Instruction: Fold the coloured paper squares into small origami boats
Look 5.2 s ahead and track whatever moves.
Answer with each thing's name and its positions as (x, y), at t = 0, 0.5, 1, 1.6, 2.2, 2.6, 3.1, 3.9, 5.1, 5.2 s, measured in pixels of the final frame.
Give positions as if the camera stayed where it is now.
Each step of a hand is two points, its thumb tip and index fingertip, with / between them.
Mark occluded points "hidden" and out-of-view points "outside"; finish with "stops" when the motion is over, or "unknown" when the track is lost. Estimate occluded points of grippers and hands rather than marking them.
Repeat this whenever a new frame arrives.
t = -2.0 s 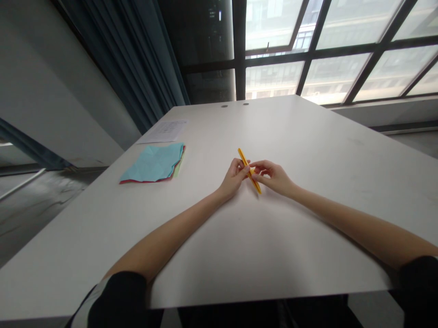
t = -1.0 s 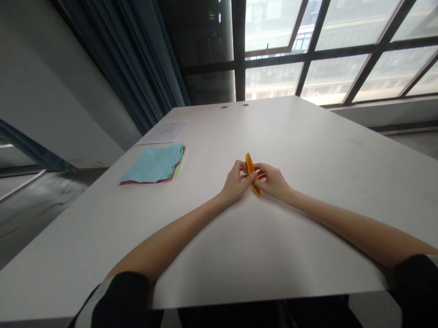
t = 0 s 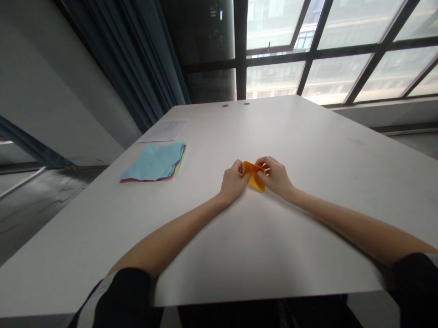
left hand: (247, 174)/(247, 172) (245, 169)/(250, 164) (244, 166)/(247, 163) (249, 179)/(252, 178) (252, 184)/(251, 170) (253, 190)/(249, 175) (245, 176)/(249, 175) (245, 178)/(250, 177) (241, 180)/(247, 175) (240, 181)/(248, 174)
right hand: (262, 173)/(256, 168) (262, 169)/(255, 164) (259, 166)/(253, 164) (260, 175)/(254, 175) (259, 181)/(255, 174) (260, 183)/(256, 174) (262, 174)/(257, 174) (263, 174)/(255, 173) (266, 177)/(265, 180) (266, 177)/(265, 179)

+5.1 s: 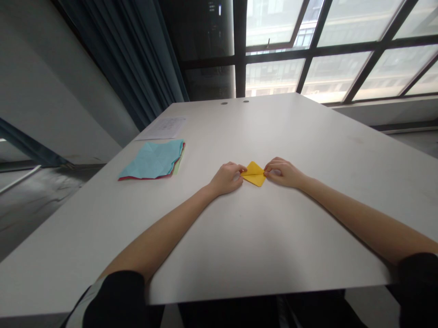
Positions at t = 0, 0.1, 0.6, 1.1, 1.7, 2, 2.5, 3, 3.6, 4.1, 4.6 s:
yellow origami paper boat: (253, 174) (254, 174) (253, 170) (256, 165) (254, 173) (255, 175) stops
left hand: (242, 178)/(247, 173) (241, 178)/(248, 172) (242, 170)/(244, 169) (244, 166)/(243, 164) (243, 173)/(244, 173) (243, 173)/(245, 174) (245, 174)/(246, 173) (252, 180)/(252, 176) (255, 185)/(253, 179) (256, 182)/(252, 184) (256, 182)/(245, 178)
right hand: (267, 174)/(266, 177) (267, 174)/(266, 177) (268, 175)/(262, 173) (267, 165)/(264, 162) (265, 172)/(262, 170) (262, 176)/(262, 173) (260, 178)/(260, 171) (263, 175)/(261, 175) (261, 181)/(259, 177) (261, 178)/(260, 180) (260, 178)/(260, 177)

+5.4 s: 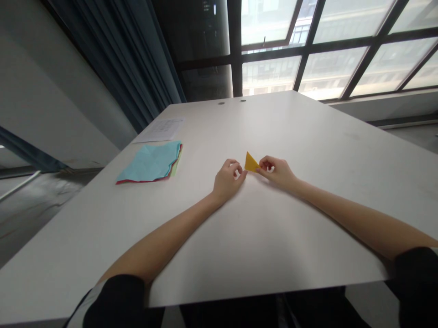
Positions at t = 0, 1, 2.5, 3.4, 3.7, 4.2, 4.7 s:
yellow origami paper boat: (250, 164) (249, 170) (250, 172) (250, 173) (250, 175) stops
left hand: (246, 172)/(242, 173) (247, 172)/(244, 170) (246, 180)/(246, 179) (249, 171)/(249, 168) (248, 170)/(249, 169) (247, 171)/(249, 171) (241, 164)/(240, 164)
right hand: (258, 171)/(260, 169) (252, 177)/(250, 168) (254, 170)/(252, 167) (254, 168)/(251, 168) (256, 168)/(253, 168) (254, 172)/(253, 173) (256, 171)/(254, 171)

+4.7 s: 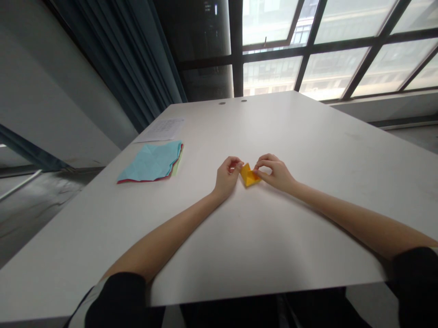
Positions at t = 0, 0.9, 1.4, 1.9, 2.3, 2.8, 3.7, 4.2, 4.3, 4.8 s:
yellow origami paper boat: (250, 177) (252, 166) (249, 174) (253, 171) (255, 174) (256, 171) (252, 164) (258, 161) (254, 165) (255, 173)
left hand: (242, 164)/(241, 164) (254, 173)/(250, 162) (254, 174)/(246, 164) (254, 171)/(251, 175) (256, 171)/(255, 178) (252, 170)/(245, 179) (245, 164)/(243, 176) (243, 163)/(242, 164) (241, 162)/(238, 160) (243, 172)/(248, 172)
right hand: (257, 171)/(255, 171) (255, 166)/(256, 168) (256, 165)/(256, 162) (257, 165)/(255, 164) (255, 166)/(254, 167) (258, 162)/(256, 164) (259, 162)/(256, 157) (262, 163)/(253, 160) (262, 166)/(252, 163) (257, 176)/(250, 172)

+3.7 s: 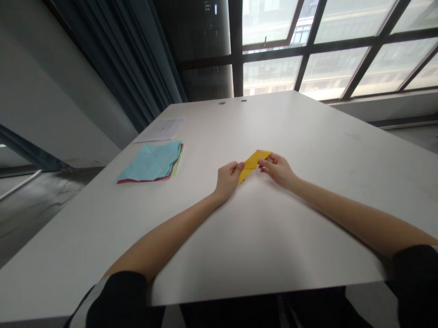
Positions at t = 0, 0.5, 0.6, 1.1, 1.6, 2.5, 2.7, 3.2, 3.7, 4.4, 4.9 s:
yellow origami paper boat: (252, 163) (258, 160) (254, 164) (255, 172) (255, 176) (258, 177) (258, 178) (259, 177) (283, 139) (300, 137) (302, 137)
left hand: (244, 163)/(242, 175) (243, 162)/(242, 163) (241, 162)/(238, 159) (242, 172)/(248, 171) (244, 176)/(250, 172) (254, 179)/(251, 173) (254, 179)/(251, 174) (253, 178)/(249, 170) (250, 184)/(241, 168) (250, 183)/(240, 167) unknown
right hand: (259, 161)/(256, 156) (261, 162)/(253, 159) (262, 166)/(252, 162) (257, 175)/(250, 171) (258, 179)/(253, 172) (259, 179)/(252, 171) (259, 176)/(255, 174) (260, 172)/(257, 174) (288, 137)/(284, 137) (301, 133)/(301, 132) (263, 164)/(259, 157)

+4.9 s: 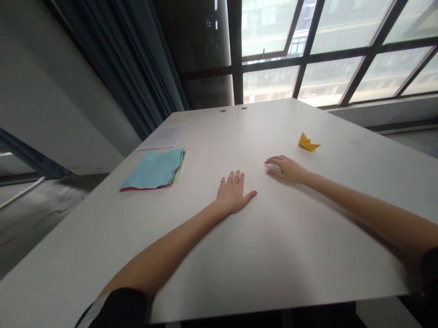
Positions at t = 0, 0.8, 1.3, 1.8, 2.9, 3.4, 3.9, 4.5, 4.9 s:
right hand: (269, 171)/(264, 164) (301, 137)/(301, 136) (305, 146)/(301, 144) unknown

